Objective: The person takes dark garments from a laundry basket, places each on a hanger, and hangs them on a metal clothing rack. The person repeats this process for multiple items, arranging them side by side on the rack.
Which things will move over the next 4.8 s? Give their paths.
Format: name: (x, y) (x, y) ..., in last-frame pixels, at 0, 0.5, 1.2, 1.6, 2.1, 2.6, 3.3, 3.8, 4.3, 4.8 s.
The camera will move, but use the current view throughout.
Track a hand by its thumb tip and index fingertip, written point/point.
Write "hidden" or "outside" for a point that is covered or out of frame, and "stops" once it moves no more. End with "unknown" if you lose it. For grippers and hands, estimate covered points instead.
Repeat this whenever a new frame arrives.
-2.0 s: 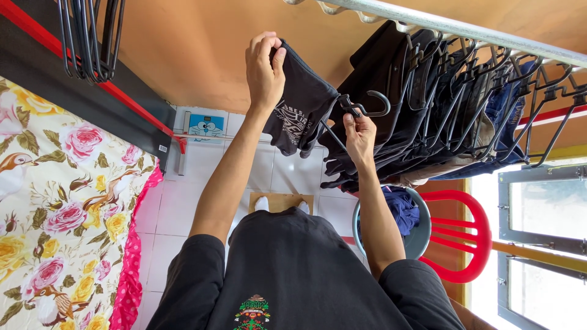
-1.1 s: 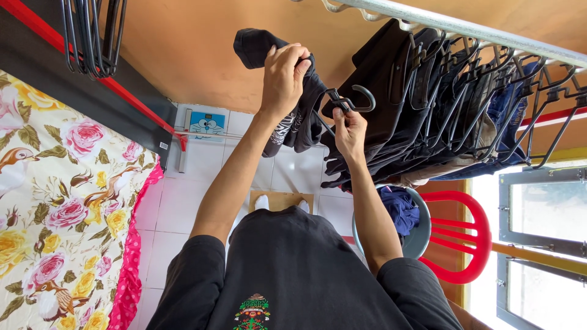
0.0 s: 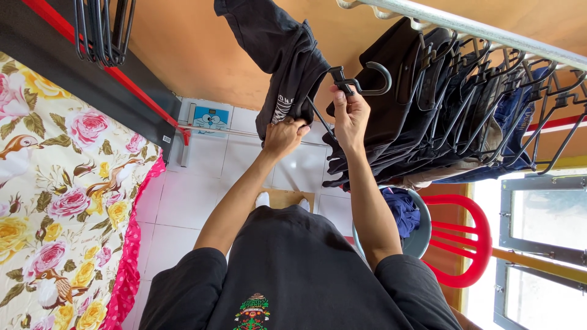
black T-shirt with white print: (292, 78) (295, 88) (294, 89) (289, 106) (313, 121) (303, 119) (283, 122) (274, 123) (275, 127) (269, 127)
black plastic hanger: (337, 80) (338, 71) (323, 80) (320, 86) (331, 88) (331, 94) (329, 91) (328, 88) (325, 81) (317, 73)
left hand: (306, 128)/(304, 127) (337, 155)/(334, 154) (327, 129)/(325, 131) (334, 139)/(328, 137) (314, 88)/(310, 89) (312, 79)/(303, 78) (306, 69)/(299, 73) (310, 73)/(302, 71) (309, 74)/(306, 69) (302, 67)/(296, 65)
right hand: (341, 91)/(331, 90) (338, 85)/(329, 84) (323, 93)/(316, 93) (324, 99)/(316, 95) (338, 98)/(329, 99) (332, 102)/(327, 104) (333, 99)/(328, 99) (335, 96)/(329, 97) (347, 96)/(346, 84) (342, 111)/(337, 115)

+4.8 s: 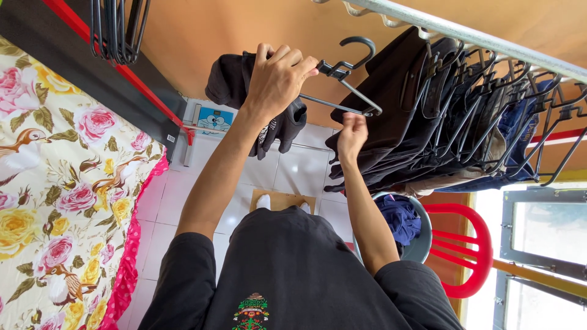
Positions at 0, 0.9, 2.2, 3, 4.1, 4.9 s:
black T-shirt with white print: (278, 124) (269, 122) (295, 122) (306, 129) (313, 108) (316, 121)
black plastic hanger: (330, 73) (292, 66) (294, 71) (316, 79) (376, 70) (342, 76)
left hand: (315, 66)/(310, 64) (275, 64)/(271, 61) (278, 69)/(274, 69) (302, 76)/(295, 73) (222, 59)/(224, 52) (341, 72)/(334, 69)
right hand: (350, 114)/(345, 117) (314, 122)/(315, 114) (349, 99)/(335, 86) (331, 92)/(327, 82) (380, 80)/(379, 82) (345, 88)/(348, 88)

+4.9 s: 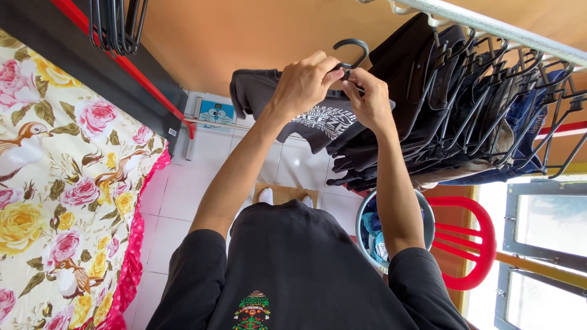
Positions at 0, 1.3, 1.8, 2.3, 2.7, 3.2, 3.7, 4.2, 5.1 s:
black T-shirt with white print: (316, 119) (314, 123) (315, 111) (303, 115) (296, 119) (306, 115) (305, 123) (311, 130) (281, 98)
black plastic hanger: (343, 73) (331, 82) (323, 69) (311, 71) (303, 64) (315, 71) (325, 81) (323, 69) (302, 63)
left hand: (341, 70)/(335, 67) (331, 82)/(320, 80) (323, 64)/(318, 63) (310, 64)/(303, 65) (304, 57)/(295, 58) (314, 65)/(308, 65) (326, 71)/(319, 71) (320, 73)/(311, 65) (342, 147)/(341, 144)
right hand: (346, 85)/(349, 86) (364, 88)/(362, 80) (389, 73)/(387, 63) (372, 103)/(370, 101) (380, 99)/(380, 90) (366, 90)/(371, 73) (332, 98)/(331, 89) (332, 88)/(329, 88) (308, 83)/(304, 80)

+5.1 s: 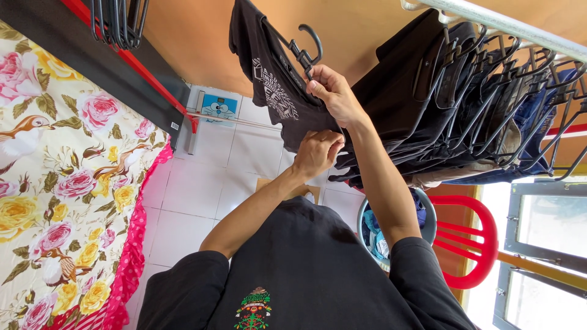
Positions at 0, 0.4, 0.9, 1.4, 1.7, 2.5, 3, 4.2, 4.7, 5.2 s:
black T-shirt with white print: (280, 96) (281, 99) (281, 93) (293, 86) (298, 87) (314, 82) (331, 81) (356, 82) stops
black plastic hanger: (300, 60) (302, 58) (307, 57) (323, 53) (330, 52) (351, 52) (372, 51) (395, 53) stops
left hand: (342, 144)/(341, 141) (343, 145)/(336, 143) (344, 137)/(330, 127) (346, 138)/(334, 127) (349, 138)/(337, 128) (355, 142)/(345, 130) (360, 138)/(351, 128) (367, 134)/(362, 126) stops
right hand: (306, 81)/(302, 78) (310, 79)/(305, 76) (314, 80)/(309, 76) (325, 78)/(320, 72) (330, 77)/(326, 72) (347, 77)/(344, 71) (363, 73)/(362, 65) (383, 76)/(384, 68) stops

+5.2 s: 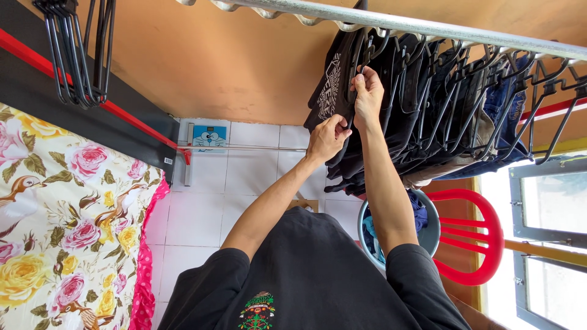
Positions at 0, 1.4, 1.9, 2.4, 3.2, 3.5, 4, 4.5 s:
black T-shirt with white print: (331, 86) (337, 93) (340, 94) (355, 97) stops
black plastic hanger: (364, 51) (387, 53) stops
left hand: (350, 132)/(345, 126) (342, 135)/(339, 131) (341, 143)/(337, 135) (360, 135)/(366, 116) (359, 138)/(362, 120) (361, 139)/(365, 121) (363, 139)/(369, 122) (366, 141)/(373, 126)
right hand: (358, 74)/(358, 67) (382, 104)/(391, 90) (380, 118)/(395, 98) (382, 119)/(406, 102) (388, 123)/(407, 105) (387, 123)/(405, 106) (390, 125)/(410, 108) (392, 127)/(412, 112)

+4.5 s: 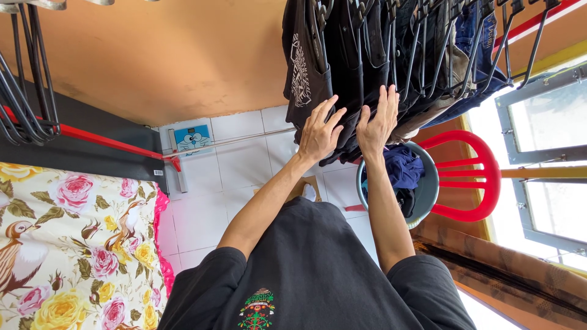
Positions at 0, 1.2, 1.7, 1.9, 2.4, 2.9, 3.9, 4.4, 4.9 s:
left hand: (342, 125)/(345, 108) (346, 128)/(351, 116) (347, 132)/(353, 119) (348, 135)/(354, 121) (351, 147)/(360, 133) (349, 159)/(358, 146) (334, 177)/(344, 166) (323, 193)/(334, 183) (316, 199)/(327, 189)
right hand: (365, 105)/(382, 86) (373, 115)/(393, 97) (375, 121)/(394, 106) (376, 124)/(395, 109) (380, 139)/(401, 127) (378, 150)/(397, 141) (373, 177)/(390, 171) (356, 193)/(371, 188) (346, 199)/(358, 194)

